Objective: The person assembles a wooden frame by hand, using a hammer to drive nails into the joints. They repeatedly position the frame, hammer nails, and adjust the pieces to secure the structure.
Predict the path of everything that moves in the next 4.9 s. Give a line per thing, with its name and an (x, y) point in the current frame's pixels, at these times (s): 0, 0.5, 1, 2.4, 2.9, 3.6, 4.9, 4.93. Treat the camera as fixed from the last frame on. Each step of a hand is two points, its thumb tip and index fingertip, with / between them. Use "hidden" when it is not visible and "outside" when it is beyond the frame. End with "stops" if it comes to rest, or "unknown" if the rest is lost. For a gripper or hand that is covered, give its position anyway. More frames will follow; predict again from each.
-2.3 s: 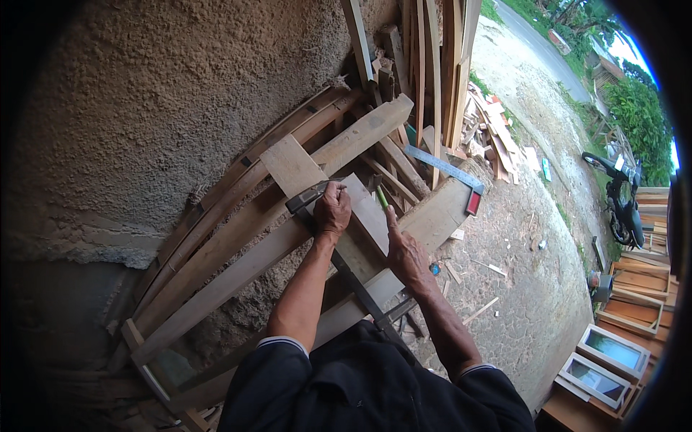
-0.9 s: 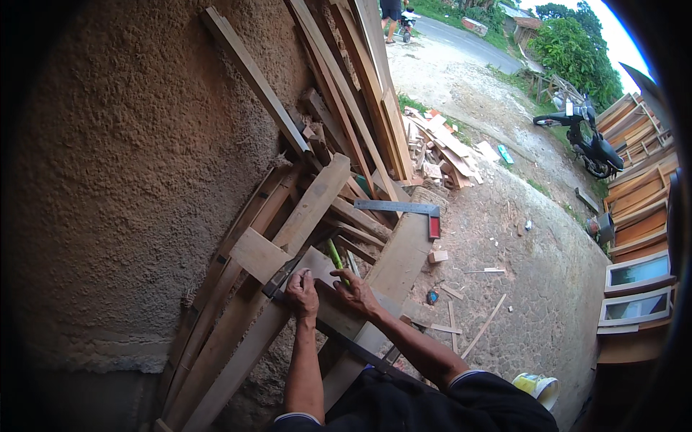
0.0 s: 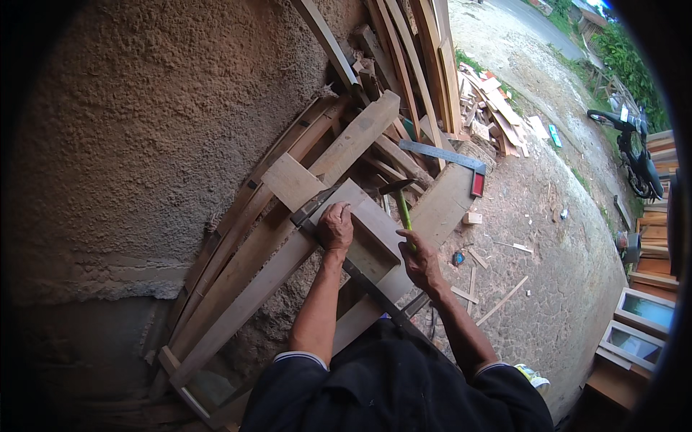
hammer with green handle: (403, 211) (371, 213) (368, 215) (369, 211) (367, 214) (381, 201) (394, 203) (395, 203)
left hand: (346, 206)/(345, 204) (349, 207)/(348, 206) (351, 206)/(349, 207) (334, 200)/(333, 201) (335, 198)/(335, 200) (376, 213)/(378, 217) (346, 203)/(344, 202) (347, 204)/(344, 203)
right hand: (402, 248)/(400, 232) (390, 247)/(384, 219) (394, 251)/(380, 219) (391, 249)/(379, 218) (392, 250)/(379, 220) (380, 241)/(380, 233) (388, 230)/(387, 221) (390, 233)/(389, 223)

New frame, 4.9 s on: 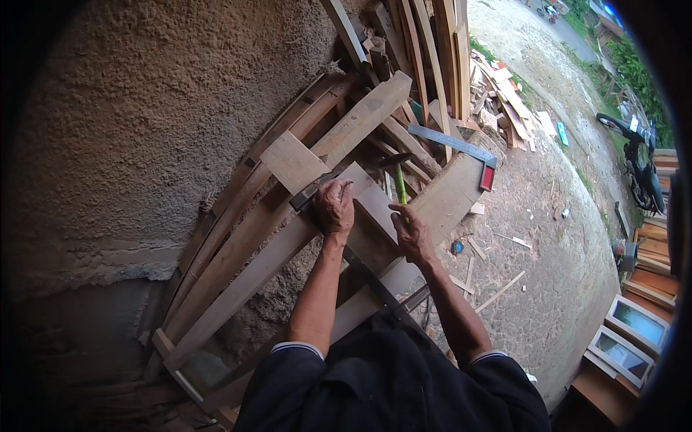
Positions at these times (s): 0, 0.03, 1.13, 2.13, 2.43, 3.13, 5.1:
hammer with green handle: (400, 186) (402, 186) (372, 188) (372, 189) (372, 188) (372, 189) (457, 201)
right hand: (393, 214)/(391, 204) (395, 217)/(394, 207) (395, 224)/(386, 194) (393, 227)/(385, 195) (393, 225)/(385, 194) (395, 227)/(384, 195) (431, 288)/(423, 280)

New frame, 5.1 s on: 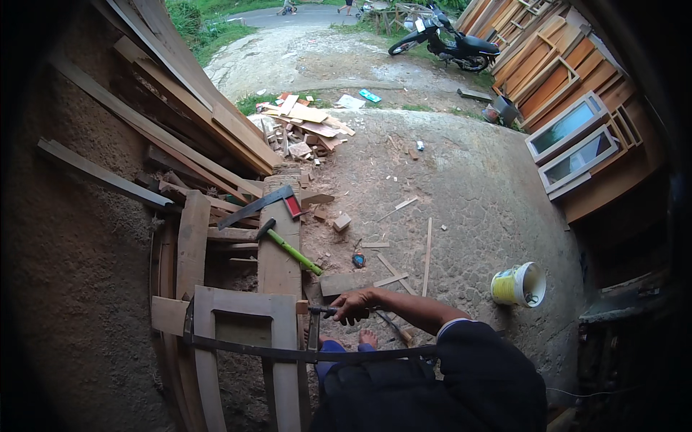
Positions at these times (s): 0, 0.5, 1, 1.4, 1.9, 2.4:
right hand: (335, 320)/(328, 319) (340, 321)/(327, 311) (344, 321)/(328, 317) (341, 315)/(329, 297) (341, 319)/(327, 303) (340, 322)/(330, 320)

